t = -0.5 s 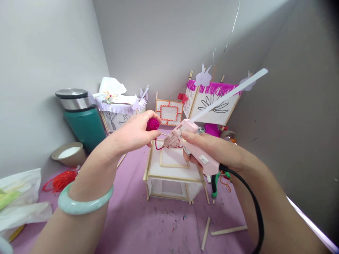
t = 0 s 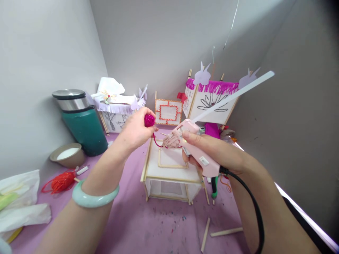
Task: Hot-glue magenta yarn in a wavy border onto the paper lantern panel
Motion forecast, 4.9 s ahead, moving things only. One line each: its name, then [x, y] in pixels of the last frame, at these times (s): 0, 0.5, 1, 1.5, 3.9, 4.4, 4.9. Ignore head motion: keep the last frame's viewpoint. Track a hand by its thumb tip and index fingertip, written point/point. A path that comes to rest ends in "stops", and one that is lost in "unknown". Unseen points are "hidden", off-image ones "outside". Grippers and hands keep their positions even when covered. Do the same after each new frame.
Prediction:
magenta yarn ball: [149, 121] [149, 120] [154, 122] stops
left hand: [157, 128]/[156, 121] [163, 128]/[157, 120] [167, 130]/[163, 121] [169, 130]/[165, 123] [168, 120]/[163, 125] stops

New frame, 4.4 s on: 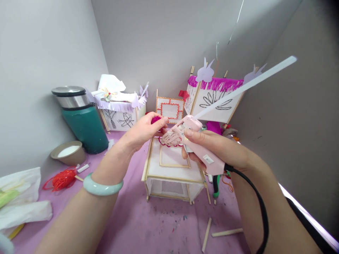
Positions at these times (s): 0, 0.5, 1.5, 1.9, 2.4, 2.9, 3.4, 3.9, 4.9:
magenta yarn ball: [156, 121] [156, 121] [150, 119] [130, 139] [134, 144] [136, 146] [138, 151] [141, 154] [142, 153]
left hand: [171, 118]/[165, 123] [171, 118]/[165, 122] [166, 118]/[163, 124] [151, 137]/[150, 133] [145, 143]/[142, 137] [150, 142]/[152, 142] [153, 148]/[158, 145] [155, 151]/[159, 152] [156, 151]/[160, 154]

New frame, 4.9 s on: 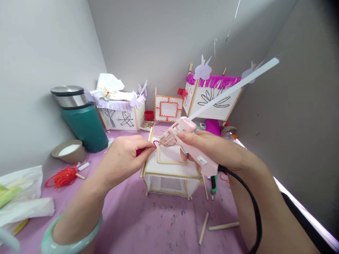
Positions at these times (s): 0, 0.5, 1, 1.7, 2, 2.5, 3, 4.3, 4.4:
pink hot glue gun: [188, 136] [188, 136] [185, 136] [188, 137] [187, 135] [190, 133] [193, 125] [190, 128] [190, 129]

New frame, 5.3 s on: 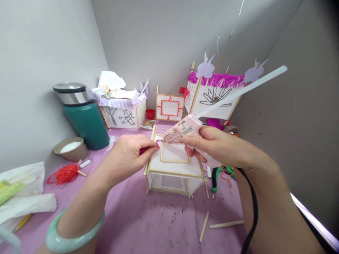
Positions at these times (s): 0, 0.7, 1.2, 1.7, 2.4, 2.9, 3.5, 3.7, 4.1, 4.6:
left hand: [157, 148]/[159, 151] [157, 148]/[159, 151] [157, 148]/[159, 152] [156, 148]/[159, 151] [159, 150]/[164, 152] [161, 149]/[165, 150] [159, 143]/[159, 147] [159, 142]/[159, 147] stops
right hand: [181, 136]/[190, 156] [180, 137]/[191, 157] [181, 138]/[191, 158] [184, 136]/[193, 155] [180, 136]/[190, 155] [180, 137]/[196, 157] [183, 134]/[198, 155] [183, 136]/[199, 157] [182, 136]/[197, 158] [181, 136]/[195, 158]

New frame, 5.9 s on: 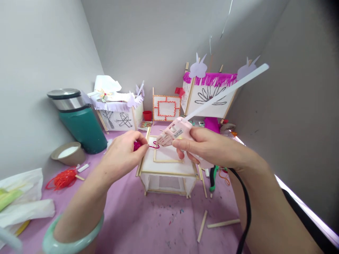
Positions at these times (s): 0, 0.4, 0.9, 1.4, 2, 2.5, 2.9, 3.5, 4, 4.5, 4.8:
magenta yarn ball: [137, 145] [138, 144] [139, 144] [140, 144] [141, 144] [141, 144] [140, 144] [135, 145] [135, 146] [132, 146] [129, 145]
left hand: [148, 144]/[146, 147] [147, 143]/[147, 146] [148, 142]/[148, 144] [148, 141]/[149, 144] [149, 142]/[150, 144] [149, 142]/[150, 144] [149, 141]/[150, 144] [145, 143]/[146, 147] [146, 144]/[146, 147] [150, 146]/[142, 141] [144, 147]/[140, 146]
right hand: [170, 140]/[184, 159] [176, 137]/[187, 155] [174, 146]/[186, 162] [171, 142]/[183, 159] [171, 145]/[187, 161] [172, 145]/[189, 161] [172, 145]/[191, 163] [176, 140]/[190, 157] [172, 144]/[185, 160] [173, 144]/[185, 160] [175, 146]/[189, 161]

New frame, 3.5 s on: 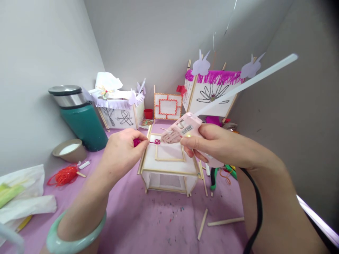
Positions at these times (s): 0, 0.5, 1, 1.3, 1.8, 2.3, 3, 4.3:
pink hot glue gun: [191, 131] [188, 132] [188, 132] [191, 133] [189, 133] [188, 135] [190, 134] [198, 127]
magenta yarn ball: [137, 143] [137, 143] [134, 143] [131, 142] [132, 144] [133, 142] [133, 141] [140, 135]
left hand: [147, 141]/[148, 144] [148, 141]/[149, 145] [153, 143]/[144, 138] [146, 145]/[142, 143] [143, 146]/[140, 135] [149, 144]/[140, 137] [149, 142]/[140, 136] [152, 136]/[150, 134]
right hand: [180, 137]/[193, 155] [176, 141]/[188, 157] [177, 141]/[188, 158] [179, 143]/[192, 159] [178, 142]/[191, 159] [176, 144]/[195, 162] [179, 145]/[196, 162] [186, 133]/[197, 149]

